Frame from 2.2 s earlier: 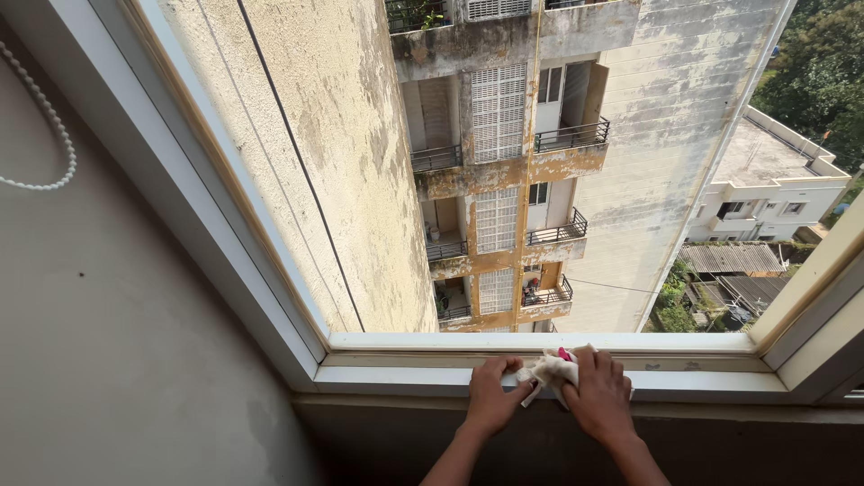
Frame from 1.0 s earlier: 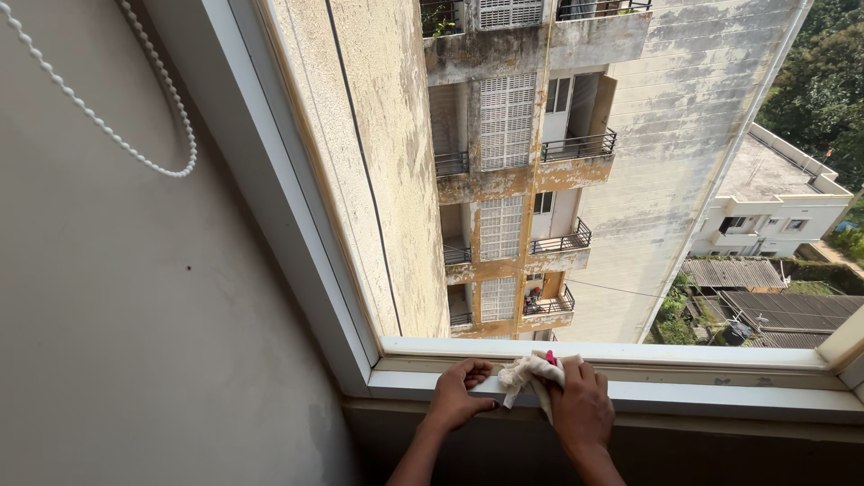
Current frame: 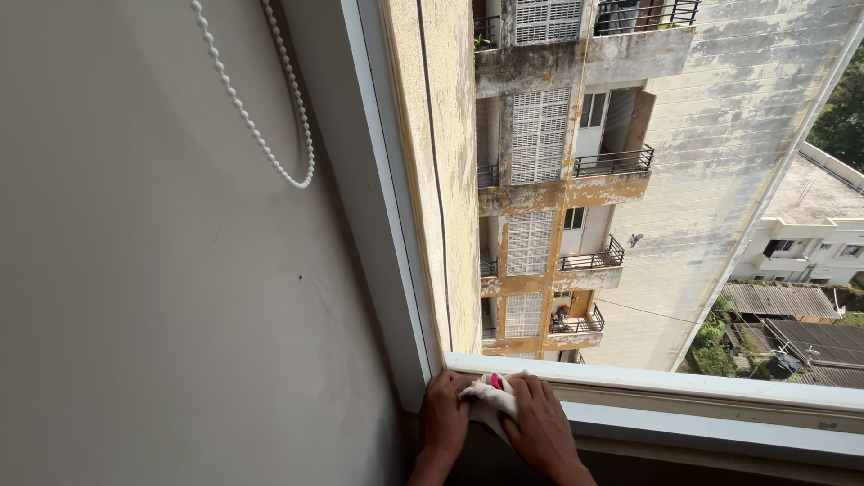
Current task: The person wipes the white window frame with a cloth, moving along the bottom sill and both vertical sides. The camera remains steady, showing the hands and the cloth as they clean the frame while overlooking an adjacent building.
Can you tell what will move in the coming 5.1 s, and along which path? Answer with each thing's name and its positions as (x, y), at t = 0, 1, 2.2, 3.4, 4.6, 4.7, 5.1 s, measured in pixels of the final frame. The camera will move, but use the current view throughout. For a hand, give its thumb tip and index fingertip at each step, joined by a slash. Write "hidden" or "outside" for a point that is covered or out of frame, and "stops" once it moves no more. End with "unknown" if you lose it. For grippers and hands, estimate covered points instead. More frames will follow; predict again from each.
white cloth with pink patch: (491, 396) (508, 386) (619, 403) (755, 417) outside outside outside
left hand: (474, 393)/(478, 375) (494, 402)/(493, 382) (610, 423)/(603, 388) (636, 449)/(600, 407) (662, 443)/(618, 405) (674, 437)/(637, 387) (738, 400)/(727, 330)
right hand: (502, 416)/(510, 376) (509, 399)/(506, 370) (647, 421)/(627, 382) (774, 429)/(778, 404) outside outside outside

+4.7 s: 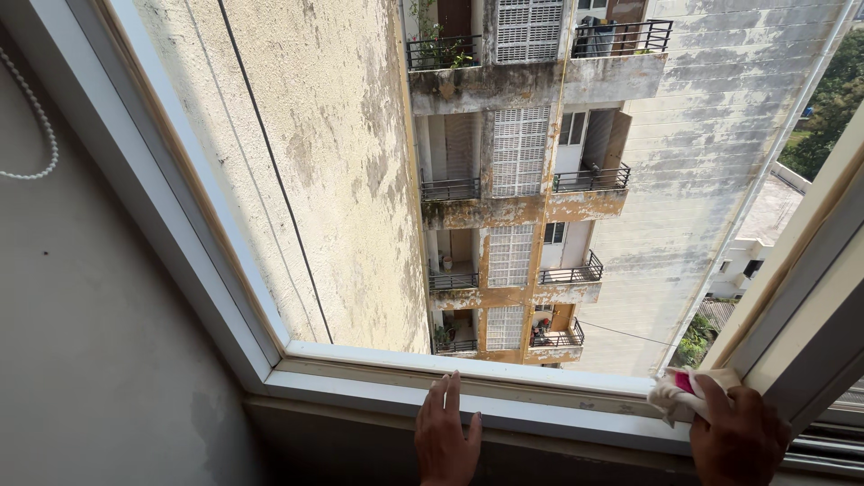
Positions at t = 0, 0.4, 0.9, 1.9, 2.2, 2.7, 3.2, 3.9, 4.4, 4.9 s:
white cloth with pink patch: (686, 392) (704, 382) (773, 296) (799, 231) (759, 288) (833, 207) (808, 202) (812, 188) outside outside
left hand: (477, 418)/(453, 375) (516, 382)/(483, 317) (556, 337)/(513, 266) (620, 312)/(613, 239) (606, 314)/(608, 253) (606, 316)/(605, 263) (604, 314)/(601, 266) (599, 314)/(598, 267) (596, 318)/(594, 272) (585, 319)/(588, 275)
right hand: (698, 417)/(701, 380) (710, 394)/(752, 372) (762, 309)/(832, 285) (788, 252)/(799, 222) (741, 303)/(779, 272) (816, 229)/outside (807, 221)/outside (820, 207)/outside outside outside

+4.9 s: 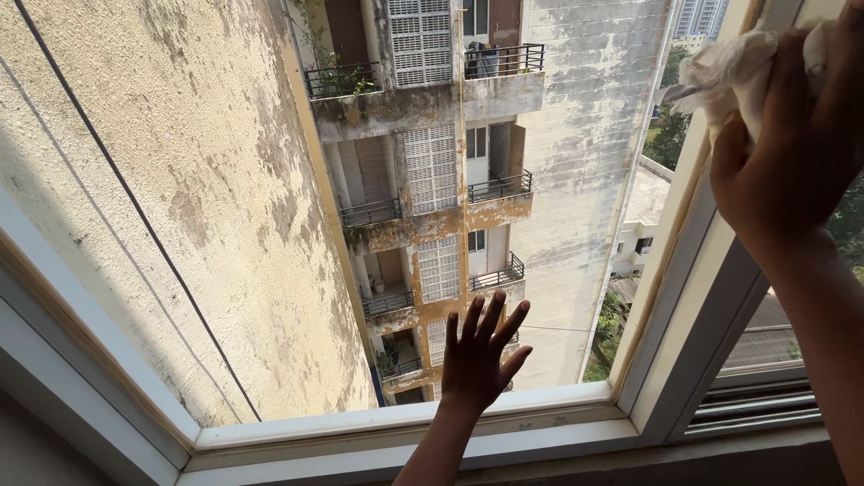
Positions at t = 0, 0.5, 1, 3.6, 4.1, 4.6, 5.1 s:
white cloth with pink patch: (740, 74) (724, 129) (751, 25) hidden outside (825, 66) (787, 162)
left hand: (530, 350)/(526, 308) (530, 352)/(528, 309) (527, 354)/(523, 312) (779, 243)/(748, 162) (805, 250)/(750, 163) (808, 242)/(736, 157) (788, 246)/(726, 166)
right hand: (755, 140)/(788, 73) (712, 177)/(768, 109) (760, 91)/outside unknown

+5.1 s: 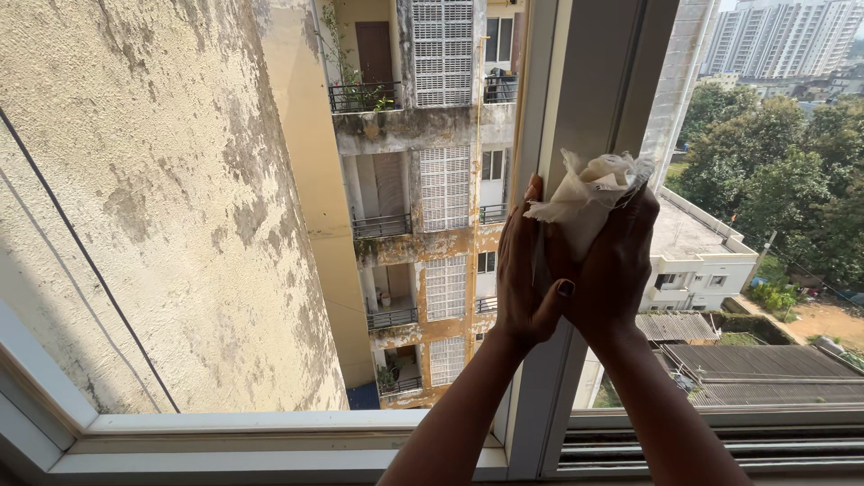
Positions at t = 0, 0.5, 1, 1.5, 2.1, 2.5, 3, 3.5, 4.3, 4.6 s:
white cloth with pink patch: (591, 196) (590, 108) (569, 220) (586, 270) (604, 245) (576, 344) (589, 297) (552, 420) (535, 432) (563, 374)
left hand: (567, 276)/(528, 197) (555, 283)/(513, 200) (556, 283)/(500, 212) (560, 297)/(519, 209) (560, 266)/(544, 189) (561, 244)/(540, 196) (558, 242)/(543, 197) (567, 249)/(558, 210) (562, 260)/(561, 230) (563, 256)/(534, 215)
right hand: (547, 218)/(631, 169) (588, 147)/(648, 88) (542, 251)/(614, 186) (552, 296)/(612, 256) (585, 260)/(603, 244) (553, 336)/(592, 315) (572, 314)/(597, 282) (539, 392)/(587, 370) (536, 374)/(597, 359) (546, 361)/(602, 346)

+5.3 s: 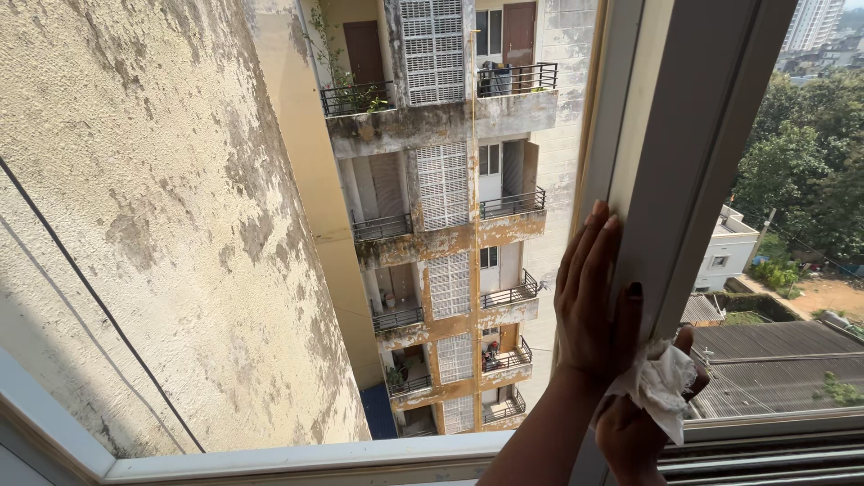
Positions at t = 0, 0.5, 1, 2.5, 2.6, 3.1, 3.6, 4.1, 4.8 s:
white cloth with pink patch: (655, 385) (660, 347) (653, 336) (652, 296) (657, 277) (649, 221) (663, 161) (650, 232) (635, 237)
left hand: (630, 275)/(612, 217) (619, 286)/(610, 223) (622, 284)/(604, 228) (617, 275)/(611, 226) (611, 273)/(608, 226) (597, 270)/(594, 231) (598, 268)/(598, 228) (596, 267)/(592, 231) (589, 272)/(579, 247)
right hand: (626, 370)/(667, 346) (639, 372)/(655, 343) (633, 349)/(647, 309) (643, 325)/(662, 277) (641, 291)/(670, 253) (645, 252)/(650, 197) (657, 183)/(671, 134) (616, 241)/(654, 216) (588, 279)/(573, 250)

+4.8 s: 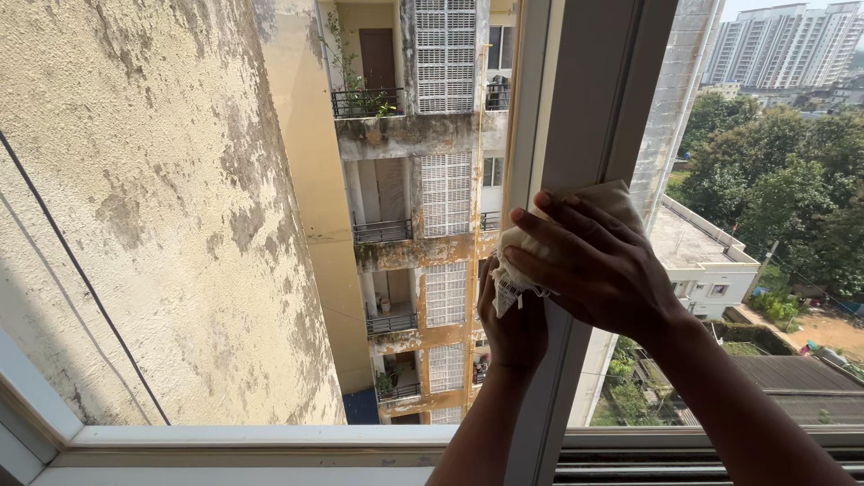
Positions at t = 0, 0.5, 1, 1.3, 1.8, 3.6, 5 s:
white cloth with pink patch: (567, 240) (605, 202) (635, 137) (587, 202) (632, 128) hidden hidden
left hand: (533, 273)/(525, 249) (550, 267)/(546, 239) (553, 270)/(553, 239) (559, 273)/(555, 244) (563, 279)/(562, 249) (603, 275)/(603, 243) (629, 288)/(629, 256)
right hand: (526, 276)/(512, 249) (540, 220)/(569, 220) (618, 145)/(656, 121) (543, 230)/(557, 211) (589, 147)/(608, 114) unknown

